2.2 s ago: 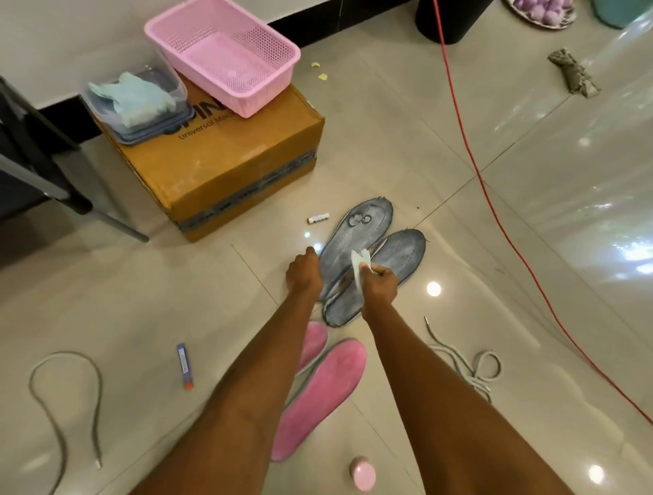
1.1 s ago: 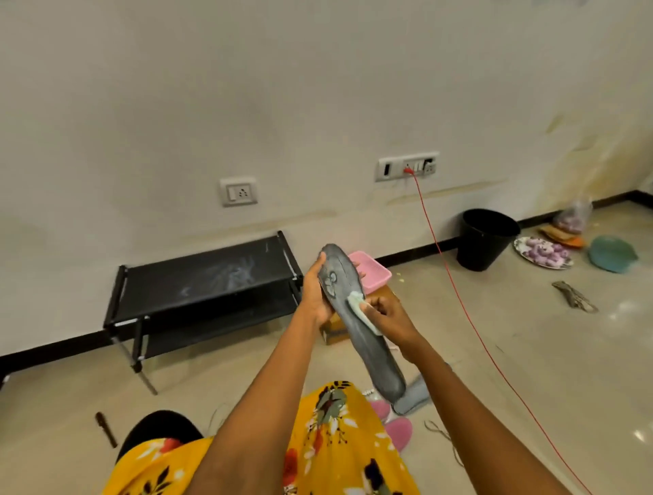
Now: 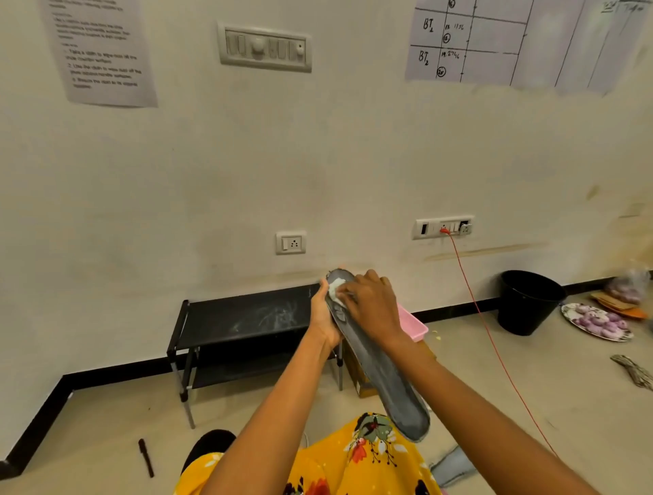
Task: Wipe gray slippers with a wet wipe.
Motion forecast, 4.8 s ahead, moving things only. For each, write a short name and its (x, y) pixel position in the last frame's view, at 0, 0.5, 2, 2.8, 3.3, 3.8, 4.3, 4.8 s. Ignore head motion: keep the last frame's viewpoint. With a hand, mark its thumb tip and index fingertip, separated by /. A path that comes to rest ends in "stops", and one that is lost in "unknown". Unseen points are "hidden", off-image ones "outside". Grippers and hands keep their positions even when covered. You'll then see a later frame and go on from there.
gray insole with flower mark: (375, 357) (365, 357) (328, 354) (321, 332) (333, 328) (328, 339) (313, 339) (315, 346)
white wet wipe: (336, 290) (324, 284) (308, 326) (299, 308) (315, 286) (314, 273) (303, 305) (321, 280)
left hand: (326, 280)/(359, 283) (314, 282)/(343, 285) (277, 287)/(311, 284) (277, 276)/(311, 276) (287, 281)/(320, 280) (295, 283)/(317, 283) (275, 287)/(299, 287) (285, 285)/(309, 288)
right hand: (342, 290)/(341, 294) (330, 282)/(328, 284) (309, 320)/(308, 318) (296, 303)/(297, 300) (323, 281)/(323, 280) (317, 265)/(317, 267) (296, 289)/(298, 291) (326, 265)/(326, 268)

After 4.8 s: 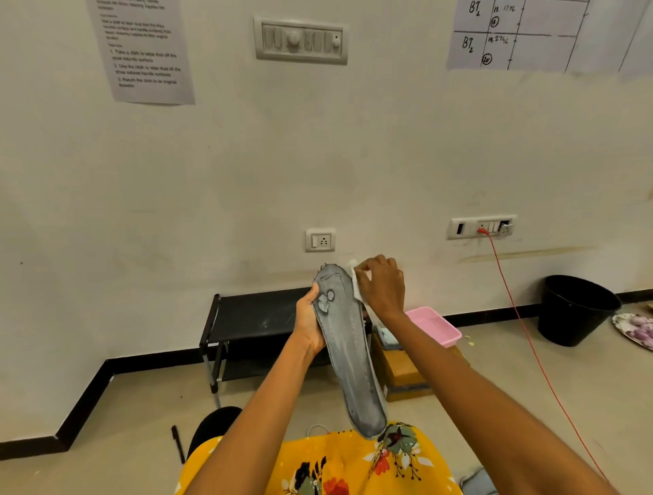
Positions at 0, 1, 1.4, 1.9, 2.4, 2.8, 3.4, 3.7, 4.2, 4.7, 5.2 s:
gray insole with flower mark: (349, 349) (352, 342) (342, 346) (336, 341) (325, 333) (309, 302) (317, 313) (320, 310) (315, 310) (308, 312) (311, 305)
white wet wipe: (356, 281) (337, 306) (320, 317) (331, 314) (320, 312) (303, 322) (316, 324) (336, 309) (326, 309) (325, 327) (332, 316)
left hand: (319, 285)/(342, 289) (310, 288)/(336, 289) (301, 288)/(328, 287) (295, 288)/(318, 285) (297, 291)/(335, 298) (284, 289)/(324, 292) (291, 289)/(330, 295) (292, 279)/(331, 284) (293, 291)/(333, 296) (286, 294)/(328, 296) (293, 281)/(335, 288)
right hand: (361, 266)/(361, 269) (336, 292)/(334, 292) (320, 308)/(320, 310) (331, 296)/(329, 295) (321, 307)/(322, 305) (307, 321)/(306, 318) (320, 320)/(320, 316) (337, 308)/(335, 307) (331, 308)/(330, 303) (326, 323)/(328, 318) (334, 312)/(334, 314)

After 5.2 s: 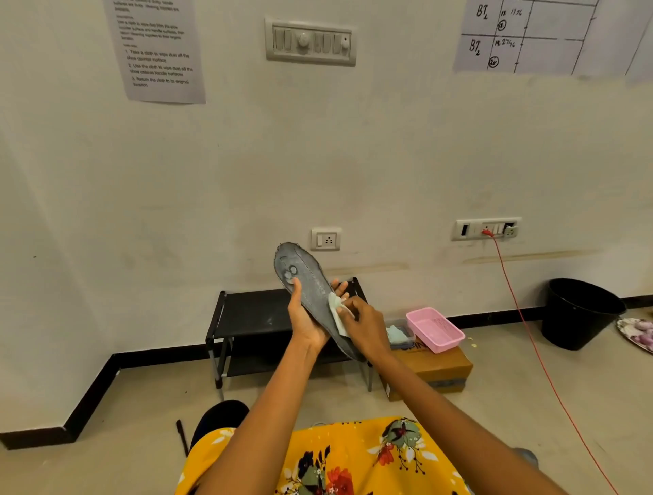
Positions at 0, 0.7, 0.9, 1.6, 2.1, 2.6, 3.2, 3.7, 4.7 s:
gray insole with flower mark: (318, 300) (309, 298) (305, 299) (303, 287) (306, 290) (308, 289) (309, 271) (297, 276) (325, 281)
white wet wipe: (339, 311) (334, 321) (324, 332) (332, 313) (324, 326) (350, 313) (328, 299) (325, 310) (343, 286)
left hand: (301, 277)/(342, 284) (289, 285)/(332, 288) (287, 285)/(329, 289) (295, 283)/(332, 291) (296, 284)/(337, 291) (296, 284)/(338, 288) (308, 274)/(346, 281) (288, 276)/(327, 279) (329, 285)/(354, 285)
right hand: (340, 308)/(341, 310) (332, 313)/(333, 309) (322, 327)/(323, 325) (336, 311)/(337, 306) (324, 327)/(324, 326) (351, 310)/(351, 314) (334, 303)/(330, 296) (329, 310)/(327, 306) (341, 293)/(340, 280)

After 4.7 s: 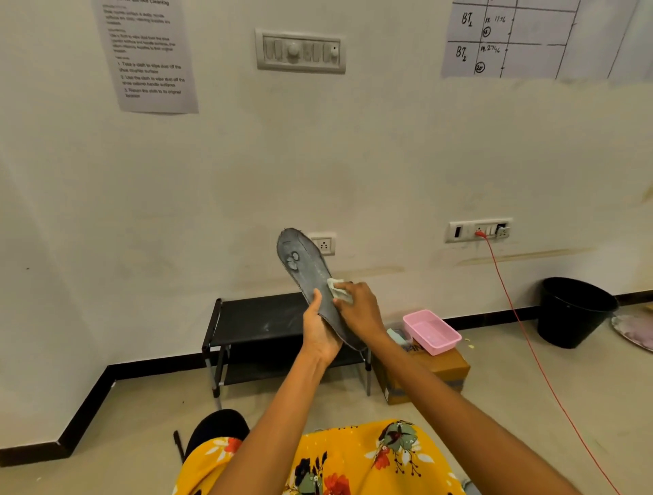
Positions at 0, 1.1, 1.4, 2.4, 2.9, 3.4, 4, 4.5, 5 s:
gray insole with flower mark: (319, 286) (329, 312) (339, 315) (342, 349) (354, 350) (341, 353) (356, 357) (352, 356) (354, 370)
white wet wipe: (338, 290) (325, 301) (350, 288) (322, 317) (335, 308) (317, 318) (337, 301) (317, 300) (312, 327)
left hand: (323, 289)/(348, 289) (304, 284)/(342, 283) (316, 284)/(347, 283) (303, 289)/(342, 294) (308, 296)/(350, 302) (300, 297)/(334, 301) (315, 301)/(339, 301) (311, 300)/(330, 295) (304, 299)/(318, 290)
right hand: (336, 297)/(334, 285) (326, 297)/(324, 298) (356, 284)/(356, 286) (323, 314)/(321, 309) (338, 303)/(335, 301) (318, 318)/(313, 316) (338, 300)/(338, 293) (320, 298)/(321, 295) (309, 321)/(311, 319)

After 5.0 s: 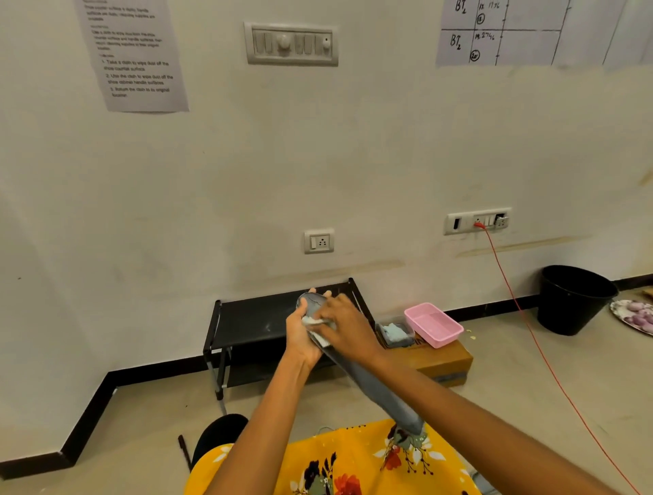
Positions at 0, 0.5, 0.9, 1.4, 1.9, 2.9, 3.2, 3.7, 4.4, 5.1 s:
gray insole with flower mark: (359, 369) (366, 352) (371, 364) (358, 367) (349, 352) (317, 321) (335, 339) (310, 322) (306, 323) (296, 310)
white wet wipe: (315, 328) (334, 303) (330, 291) (335, 326) (338, 333) (319, 341) (335, 315) (312, 333) (317, 340) (316, 339)
left hand: (305, 299)/(319, 289) (323, 304)/(337, 295) (317, 302)/(339, 302) (306, 301)/(328, 295) (292, 298)/(315, 290) (292, 302)/(327, 303) (293, 299)/(328, 297) (286, 304)/(320, 301) stops
right hand: (312, 322)/(313, 319) (337, 294)/(339, 295) (329, 285)/(330, 282) (336, 323)/(336, 318) (343, 326)/(341, 326) (314, 340)/(315, 337) (337, 309)/(336, 309) (311, 327)/(312, 321) (314, 342)/(318, 335) (311, 336)/(312, 329)

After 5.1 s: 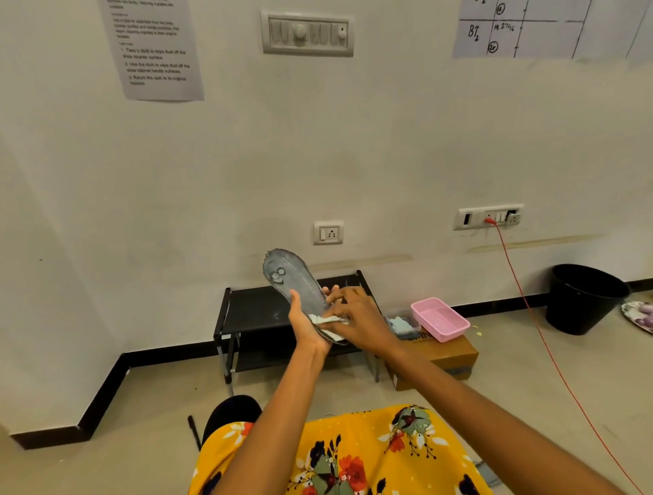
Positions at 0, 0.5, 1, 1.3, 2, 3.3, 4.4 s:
gray insole with flower mark: (307, 296) (316, 292) (314, 278) (314, 276) (331, 267) (401, 305) (423, 412)
white wet wipe: (326, 325) (344, 308) (346, 307) (347, 299) (362, 291) (408, 302) (436, 419)
left hand: (298, 287)/(330, 290) (306, 286)/(339, 288) (304, 275)/(337, 275) (304, 274)/(335, 271) (321, 264)/(354, 265) (398, 310)/(407, 317) (406, 412)/(409, 409)
right hand: (321, 322)/(322, 315) (337, 302)/(340, 302) (342, 301)/(346, 301) (345, 293)/(352, 294) (359, 287)/(363, 288) (406, 298)/(406, 299) (437, 417)/(436, 421)

